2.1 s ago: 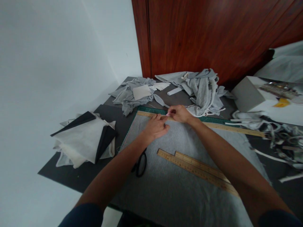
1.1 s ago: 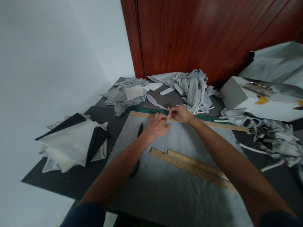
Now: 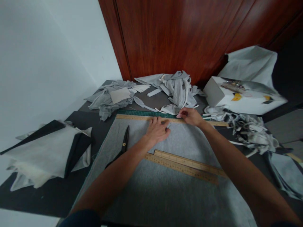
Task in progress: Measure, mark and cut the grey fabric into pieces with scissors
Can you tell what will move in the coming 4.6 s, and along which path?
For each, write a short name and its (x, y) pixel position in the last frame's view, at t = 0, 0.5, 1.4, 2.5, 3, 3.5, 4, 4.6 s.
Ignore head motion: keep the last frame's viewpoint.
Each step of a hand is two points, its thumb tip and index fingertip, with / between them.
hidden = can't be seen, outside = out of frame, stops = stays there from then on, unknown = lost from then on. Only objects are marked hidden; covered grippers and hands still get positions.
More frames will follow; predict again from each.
pink tailor's chalk: (179, 116) (176, 116) (192, 117) (205, 118) (210, 118) (211, 118) (214, 117) (208, 120)
long wooden ruler: (172, 120) (172, 119) (171, 119) (166, 118) stops
left hand: (167, 128)/(168, 121) (174, 127)/(172, 123) (183, 129)/(180, 124) (193, 130)/(190, 124) (193, 130)/(191, 124) (193, 129)/(191, 123) (193, 129)/(191, 124) (188, 128)/(187, 122)
right hand: (178, 115)/(179, 116) (174, 117)/(174, 117) (192, 118)/(191, 118) (205, 117)/(203, 118) (210, 118)/(209, 118) (213, 117)/(210, 119) (215, 116)/(213, 116) (204, 123)/(203, 120)

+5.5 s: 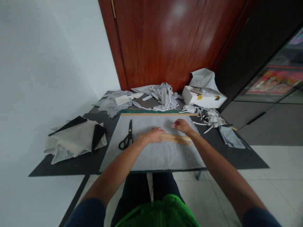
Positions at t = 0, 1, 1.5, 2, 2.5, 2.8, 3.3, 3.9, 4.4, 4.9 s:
pink tailor's chalk: (173, 126) (191, 121) (177, 129) (173, 127) (179, 132) stops
pair of short wooden rulers: (171, 138) (163, 125) (155, 117) (149, 124) (164, 129) (174, 128) (194, 134) (200, 134) (203, 137) (203, 137)
left hand: (161, 141)/(164, 137) (155, 127)/(156, 128) (155, 120)/(155, 121) (152, 123)/(153, 124) (162, 122)/(168, 126) (169, 119)/(178, 124) (181, 123)/(183, 131) (165, 131)/(165, 129) (150, 128)/(151, 128) (151, 130)/(150, 128)
right hand: (172, 126)/(174, 125) (188, 121)/(189, 119) (176, 129)/(176, 129) (171, 126)/(170, 127) (163, 124)/(163, 124) (170, 121)/(170, 124) (189, 129)/(188, 127) (198, 134)/(198, 130) (178, 129)/(176, 127) (178, 130)/(176, 129)

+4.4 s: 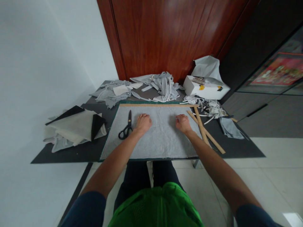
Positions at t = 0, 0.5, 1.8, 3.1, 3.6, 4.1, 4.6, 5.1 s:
pink tailor's chalk: (178, 119) (177, 120) (177, 121) (160, 105) (161, 107) (160, 104) (160, 99) (155, 96)
left hand: (149, 119)/(150, 119) (150, 120)/(149, 119) (148, 118)/(148, 119) (155, 114)/(154, 113) (156, 115)/(156, 113) (154, 113)/(155, 113) stops
right hand: (177, 120)/(175, 118) (177, 121)/(175, 120) (178, 123)/(177, 124) (161, 107)/(162, 108) (162, 107)/(162, 108) (161, 109)/(160, 108) (162, 103)/(162, 103) (157, 100)/(157, 100)

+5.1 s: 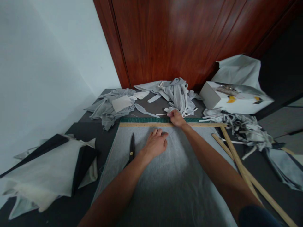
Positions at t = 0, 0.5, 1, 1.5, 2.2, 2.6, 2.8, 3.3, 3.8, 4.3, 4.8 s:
pink tailor's chalk: (169, 114) (174, 122) (172, 127) (172, 127) (173, 127) (173, 127) (174, 126) (171, 128) stops
right hand: (169, 115)/(170, 115) (175, 122)/(175, 121) (174, 128)/(171, 127) (174, 128)/(171, 127) (175, 128)/(171, 126) (175, 128)/(171, 126) (174, 127)/(172, 126) (171, 128)/(169, 127) stops

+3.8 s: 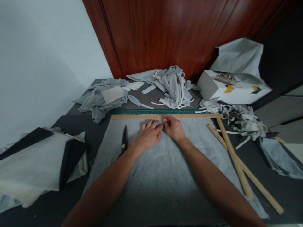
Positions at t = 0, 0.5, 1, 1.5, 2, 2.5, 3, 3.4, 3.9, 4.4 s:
pink tailor's chalk: (165, 120) (163, 119) (163, 119) (163, 120) (163, 120) (163, 119) (163, 120) (166, 118) (163, 120) (176, 117)
right hand: (164, 120)/(163, 120) (163, 120)/(162, 119) (163, 120)/(163, 120) (163, 120)/(162, 120) (163, 120)/(161, 121) (163, 120)/(161, 120) (163, 120)/(161, 121) (166, 118)/(166, 118) (163, 120)/(162, 121) (176, 117)/(175, 116)

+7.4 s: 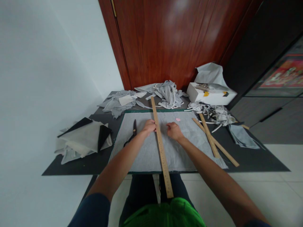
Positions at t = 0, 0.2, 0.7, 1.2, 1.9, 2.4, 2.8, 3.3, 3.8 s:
left hand: (157, 127)/(158, 124) (158, 128)/(159, 125) (157, 128)/(157, 123) (160, 126)/(157, 122) (164, 126)/(160, 123) (161, 128)/(162, 122) (160, 133)/(163, 124) stops

